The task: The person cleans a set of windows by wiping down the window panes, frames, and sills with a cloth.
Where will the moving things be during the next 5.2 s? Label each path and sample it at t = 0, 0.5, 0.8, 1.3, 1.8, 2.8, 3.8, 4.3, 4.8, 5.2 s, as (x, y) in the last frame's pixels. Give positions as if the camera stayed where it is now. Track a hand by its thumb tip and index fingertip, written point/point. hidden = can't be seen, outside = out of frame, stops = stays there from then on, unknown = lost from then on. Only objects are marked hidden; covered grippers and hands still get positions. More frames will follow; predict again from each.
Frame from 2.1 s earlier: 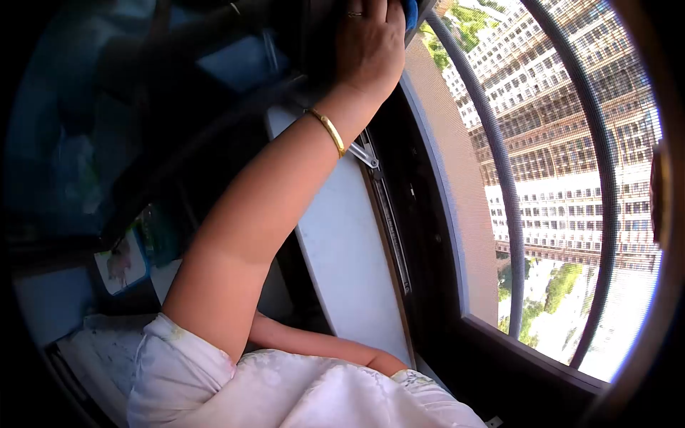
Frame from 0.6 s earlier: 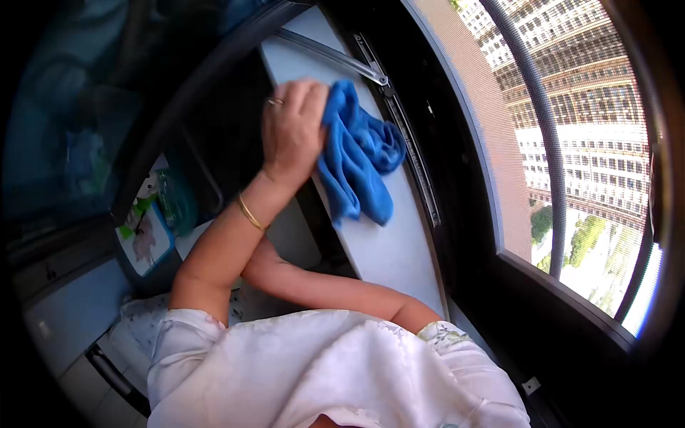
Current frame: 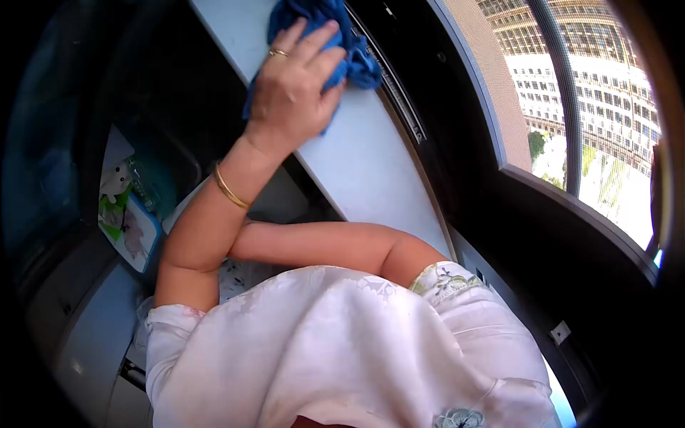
blue cleaning cloth: (318, 48) (365, 95) (367, 110) (372, 131) (470, 204) (339, 46) (332, 48) (445, 302) (453, 294) (460, 307)
left hand: (334, 79)/(332, 52) (364, 137)/(382, 107) (360, 128)/(376, 101) (374, 144)/(384, 124) (452, 207)/(475, 195) (336, 61)/(337, 36) (343, 56)/(342, 33) (441, 294)/(447, 281) (424, 263)/(433, 237) (413, 238)/(423, 212)
right hand: (213, 234)/(197, 222) (225, 249)/(212, 240) (243, 271)/(232, 264) (326, 272)/(323, 266) (320, 303)/(306, 283) (325, 293)/(316, 277) (319, 283)/(319, 266) (407, 320)/(440, 309) (456, 293)/(477, 288) (455, 314)/(473, 310)

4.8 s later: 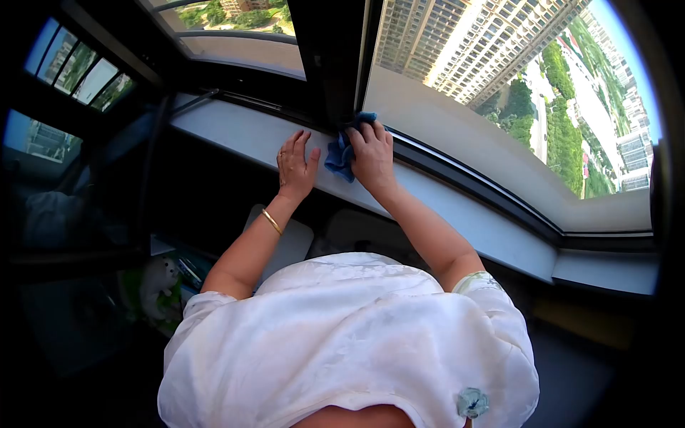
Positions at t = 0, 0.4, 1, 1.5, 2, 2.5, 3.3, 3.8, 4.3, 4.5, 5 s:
blue cleaning cloth: (347, 150) (408, 175) (360, 160) (339, 131) outside outside outside outside hidden (329, 49) hidden
dark-framed hinged window sash: (75, 144) (75, 144) (75, 144) (75, 144) (75, 144) (75, 144) (65, 150) (73, 146) (86, 137) (81, 113) (81, 113)
left hand: (317, 152)/(310, 137) (314, 153)/(305, 135) (321, 144)/(312, 127) (318, 143)/(310, 127) (318, 143)/(311, 128) (214, 165)/(193, 154) (47, 279)/(53, 268) (57, 279)/(58, 282) (59, 304)/(53, 322) (156, 259)/(102, 262) (319, 160)/(304, 138)
right hand: (357, 151)/(351, 131) (417, 187)/(420, 167) (364, 175)/(356, 149) (348, 122)/(332, 114) outside unknown

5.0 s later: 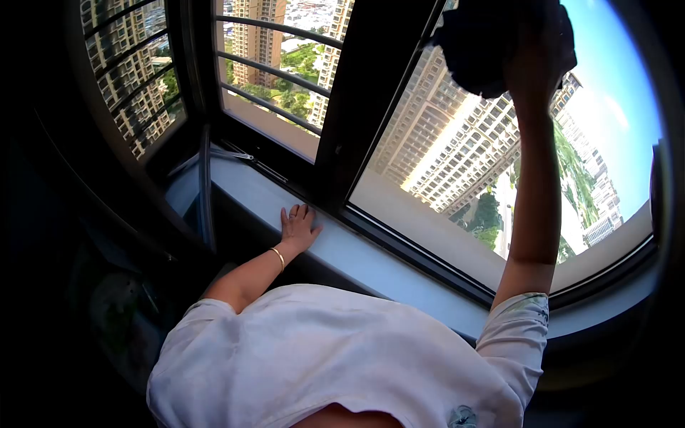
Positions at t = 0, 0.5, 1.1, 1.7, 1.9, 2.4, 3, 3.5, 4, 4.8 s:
blue cleaning cloth: (498, 45) (385, 193) (445, 134) (547, 266) (431, 201) (502, 300) (534, 290) (512, 232) (561, 237) (480, 153)
right hand: (501, 31)/(498, 7) (390, 192)/(386, 184) (437, 145)/(452, 128) (548, 255)/(550, 262) (435, 217)/(447, 211) (507, 295)/(506, 298) (545, 281)/(542, 286) (503, 230)/(523, 227) (546, 229)/(557, 233) (460, 163)/(477, 149)

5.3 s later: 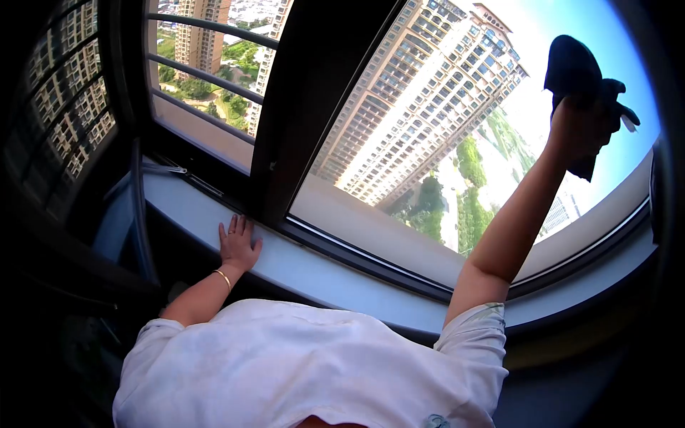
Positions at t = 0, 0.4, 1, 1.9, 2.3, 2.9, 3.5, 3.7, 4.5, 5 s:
blue cleaning cloth: (583, 96) (343, 170) (332, 98) (393, 282) (286, 261) (442, 317) (469, 317) (463, 320) (440, 327) (456, 312)
right hand: (575, 83)/(592, 82) (334, 174)/(336, 155) (310, 109)/(304, 90) (391, 276)/(402, 272) (285, 273)/(275, 256) (427, 309)/(434, 306) (463, 317)/(469, 317) (452, 315)/(458, 313) (452, 323)/(460, 319) (451, 312)/(456, 309)

